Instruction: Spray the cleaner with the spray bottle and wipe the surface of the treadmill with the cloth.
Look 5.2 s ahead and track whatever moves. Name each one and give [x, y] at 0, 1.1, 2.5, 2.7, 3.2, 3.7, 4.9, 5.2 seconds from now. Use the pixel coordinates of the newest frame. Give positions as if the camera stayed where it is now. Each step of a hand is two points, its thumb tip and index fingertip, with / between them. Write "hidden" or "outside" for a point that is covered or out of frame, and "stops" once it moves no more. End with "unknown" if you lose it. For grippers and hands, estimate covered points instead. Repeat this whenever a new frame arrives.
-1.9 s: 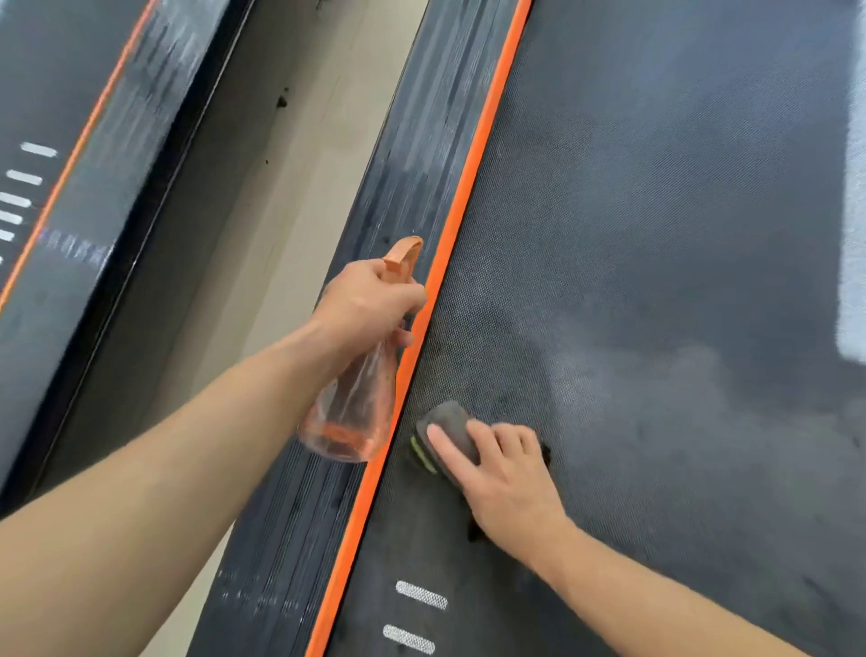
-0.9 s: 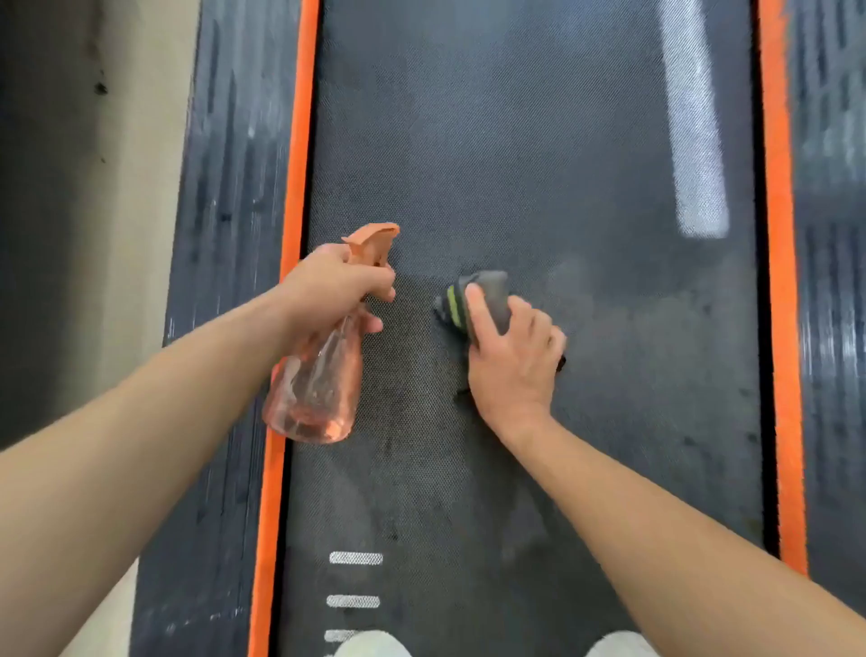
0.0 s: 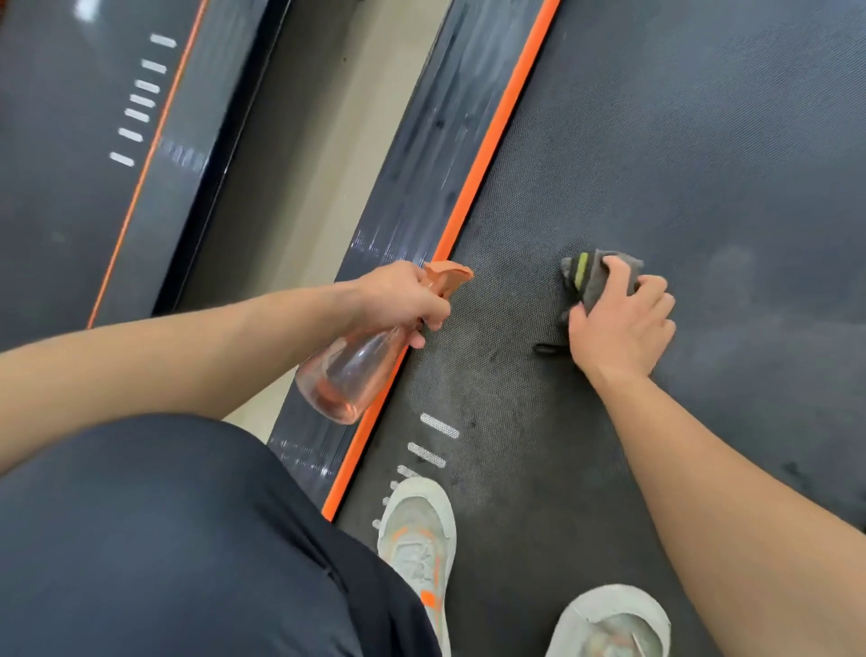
clear orange spray bottle: [374, 350] [335, 377] [645, 349] [664, 359] [584, 327] [621, 347] [735, 368] [701, 367]
gray cloth with green stripe: [595, 284] [452, 351] [723, 438] [733, 439] [717, 411] outside [744, 475] [772, 457]
left hand: [447, 326]/[442, 321] [384, 329]/[405, 302] [738, 358]/[733, 350] [756, 376]/[754, 368] [666, 332]/[663, 324] [711, 356]/[704, 347] [832, 405]/[823, 402] [804, 405]/[796, 394]
right hand: [578, 306]/[614, 266] [456, 373]/[446, 341] [703, 465]/[755, 436] [709, 457]/[768, 432] [686, 426]/[746, 404] outside [703, 488]/[775, 483] [738, 467]/[811, 456]

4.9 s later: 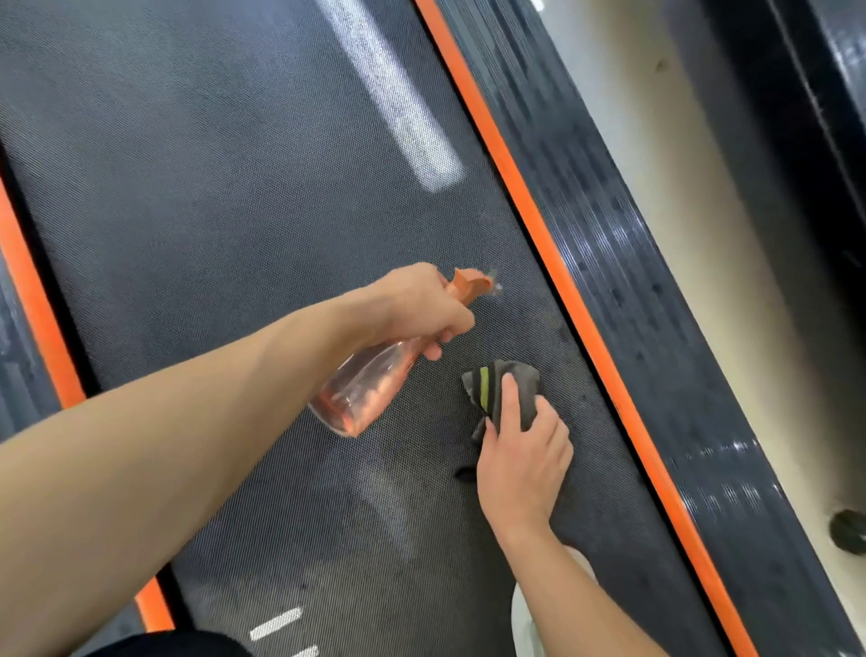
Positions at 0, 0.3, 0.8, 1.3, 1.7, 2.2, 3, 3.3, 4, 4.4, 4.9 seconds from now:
clear orange spray bottle: [390, 359] [374, 378] [341, 388] [248, 412] [229, 502] [224, 523] [313, 411] [391, 379] [416, 377] [445, 425] [527, 539]
gray cloth with green stripe: [501, 396] [496, 370] [518, 349] [414, 297] [416, 361] [493, 351] [383, 423] [521, 405] [533, 411] [534, 412] [607, 502]
left hand: [460, 325]/[454, 328] [449, 340]/[444, 333] [406, 339]/[405, 333] [314, 363]/[311, 353] [304, 448]/[305, 437] [294, 478]/[292, 471] [369, 361]/[372, 349] [459, 350]/[458, 342] [478, 339]/[476, 328] [496, 385]/[489, 374] [575, 478]/[564, 464]
right hand: [494, 429]/[515, 383] [491, 396]/[509, 349] [508, 371]/[533, 336] [402, 311]/[422, 279] [411, 383]/[425, 342] [484, 355]/[519, 330] [397, 443]/[381, 404] [529, 438]/[525, 382] [538, 434]/[527, 364] [540, 437]/[531, 370] [605, 526]/[620, 462]

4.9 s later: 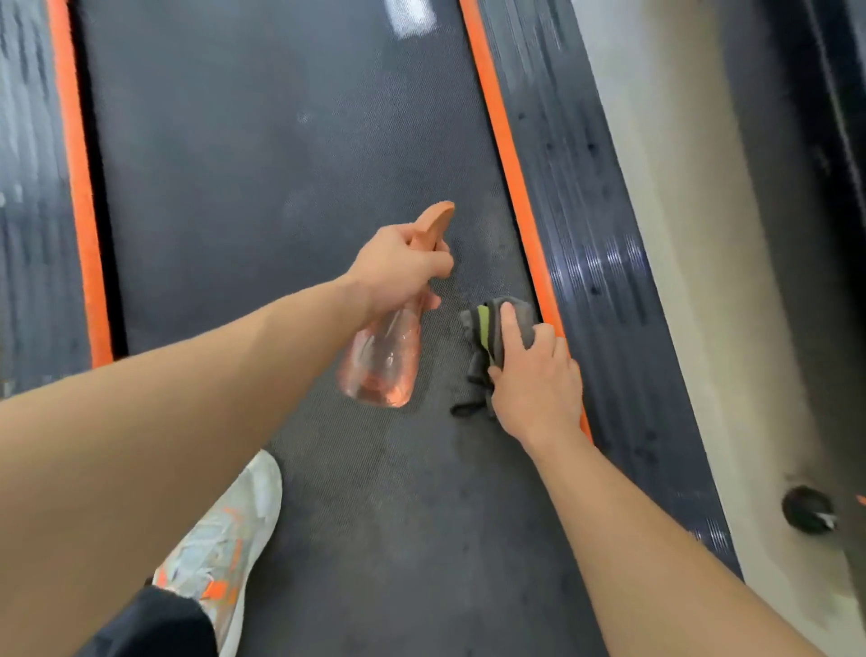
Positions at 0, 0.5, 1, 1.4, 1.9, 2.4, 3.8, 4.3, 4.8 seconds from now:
clear orange spray bottle: [395, 320] [420, 334] [387, 359] [334, 360] [277, 332] [277, 397] [234, 479] [157, 500] [118, 520]
gray cloth with green stripe: [497, 339] [499, 344] [500, 343] [470, 185] [415, 223] [389, 294] [371, 304] [236, 343] [193, 367]
left hand: [447, 271]/[445, 265] [463, 284]/[460, 284] [429, 297]/[423, 299] [367, 291]/[362, 289] [310, 264]/[308, 248] [308, 332]/[302, 314] [260, 410]/[260, 407] [164, 423]/[183, 409] [132, 444]/[146, 434]
right hand: [491, 363]/[515, 300] [488, 380]/[518, 325] [490, 380]/[515, 324] [458, 206]/[481, 167] [409, 248]/[416, 218] [400, 316]/[392, 282] [362, 320]/[378, 284] [249, 368]/[235, 337] [219, 381]/[183, 359]

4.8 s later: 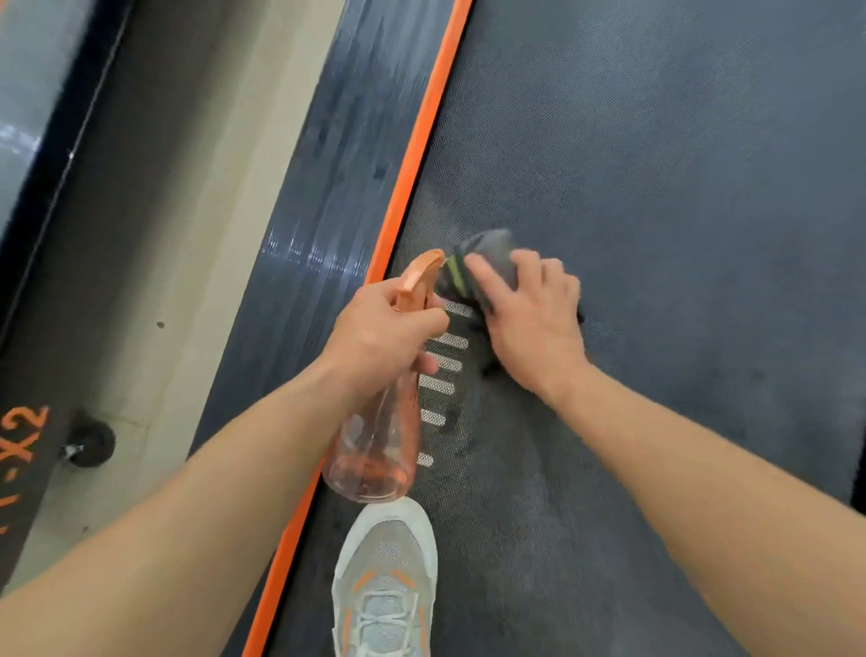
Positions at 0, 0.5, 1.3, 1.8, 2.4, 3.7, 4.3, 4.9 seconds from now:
clear orange spray bottle: [387, 393] [377, 413] [397, 419] [416, 357] [392, 337] [363, 374] [370, 358] [450, 500]
gray cloth with green stripe: [480, 270] [468, 288] [534, 321] [554, 269] [541, 219] [468, 179] [461, 220] [538, 370]
left hand: [447, 324]/[442, 317] [434, 342]/[434, 324] [450, 347]/[445, 336] [455, 285]/[444, 284] [433, 260]/[429, 260] [414, 300]/[412, 298] [418, 288]/[414, 282] [518, 427]/[506, 403]
right hand: [494, 297]/[479, 256] [485, 320]/[470, 276] [529, 347]/[543, 304] [546, 290]/[564, 251] [532, 233]/[552, 194] [471, 207]/[468, 171] [481, 251]/[460, 211] [553, 401]/[538, 345]

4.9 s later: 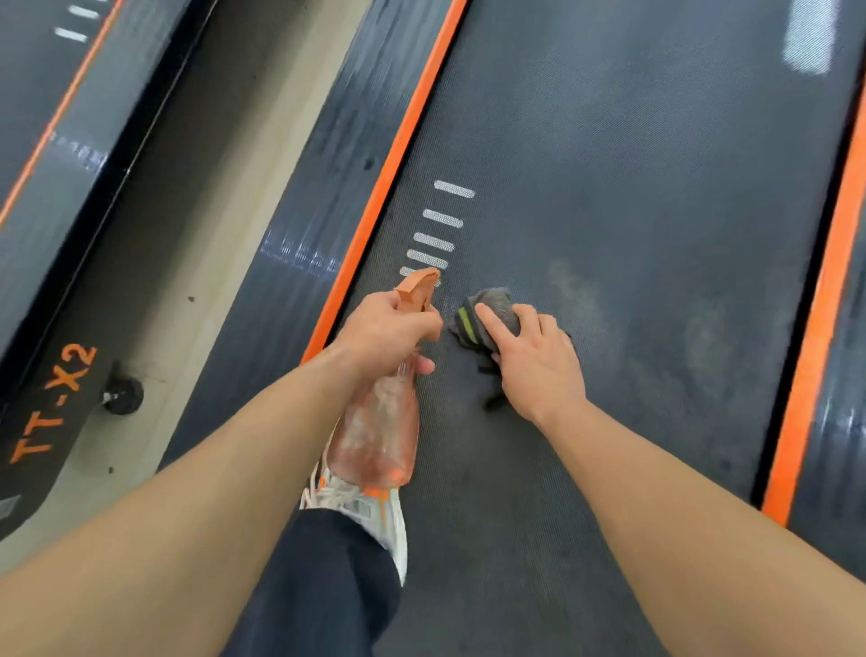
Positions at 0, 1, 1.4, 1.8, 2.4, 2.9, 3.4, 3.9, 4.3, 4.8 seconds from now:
clear orange spray bottle: [387, 390] [376, 342] [361, 329] [324, 327] [295, 341] [404, 381] [483, 395] [472, 430] [456, 395] [441, 397]
gray cloth with green stripe: [487, 324] [487, 319] [487, 318] [451, 227] [397, 250] [607, 276] [629, 381] [626, 384] [556, 259] [548, 307]
left hand: [441, 334]/[439, 324] [402, 289]/[402, 283] [390, 275]/[385, 277] [359, 275]/[357, 271] [327, 283]/[332, 282] [449, 329]/[456, 321] [544, 355]/[536, 353] [532, 383]/[526, 384] [502, 334]/[497, 326] [499, 351]/[497, 335]
right hand: [499, 351]/[487, 302] [495, 338]/[489, 291] [492, 339]/[486, 293] [445, 225]/[475, 187] [395, 265]/[388, 231] [599, 283]/[621, 256] [608, 402]/[644, 371] [608, 403]/[646, 368] [537, 274]/[563, 243] [547, 336]/[559, 296]

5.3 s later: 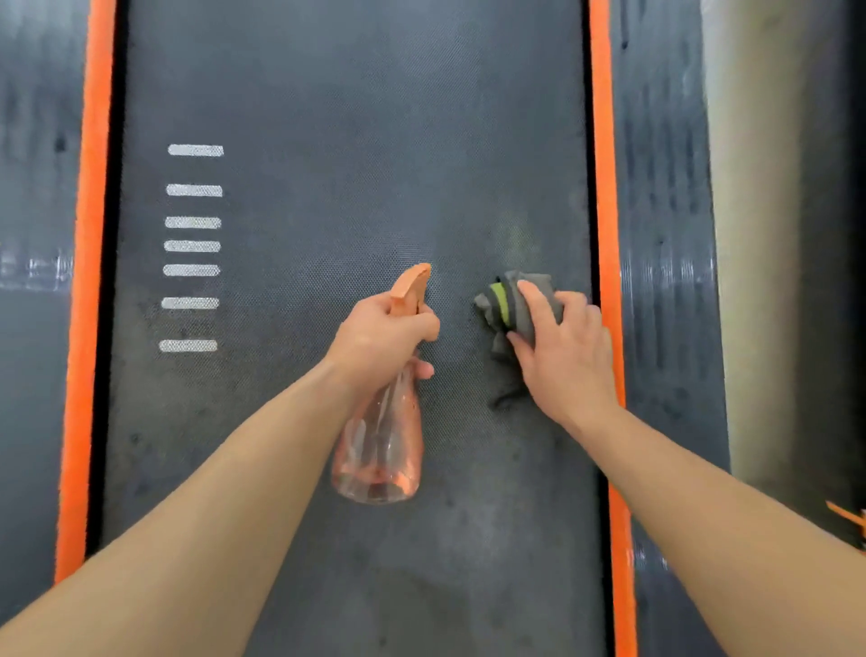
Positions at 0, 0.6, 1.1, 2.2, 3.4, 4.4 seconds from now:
clear orange spray bottle: [387, 398] [465, 377] [513, 309] [443, 442] [369, 348] [414, 455]
gray cloth with green stripe: [517, 309] [531, 382] [539, 382] [529, 449] [490, 270] [513, 445]
left hand: [446, 332]/[446, 314] [523, 323]/[523, 314] [572, 256]/[566, 249] [515, 391]/[516, 383] [422, 281]/[421, 267] [482, 396]/[482, 390]
right hand: [513, 341]/[526, 288] [527, 415]/[546, 362] [529, 415]/[546, 363] [540, 495]/[544, 436] [515, 304]/[498, 265] [552, 466]/[524, 428]

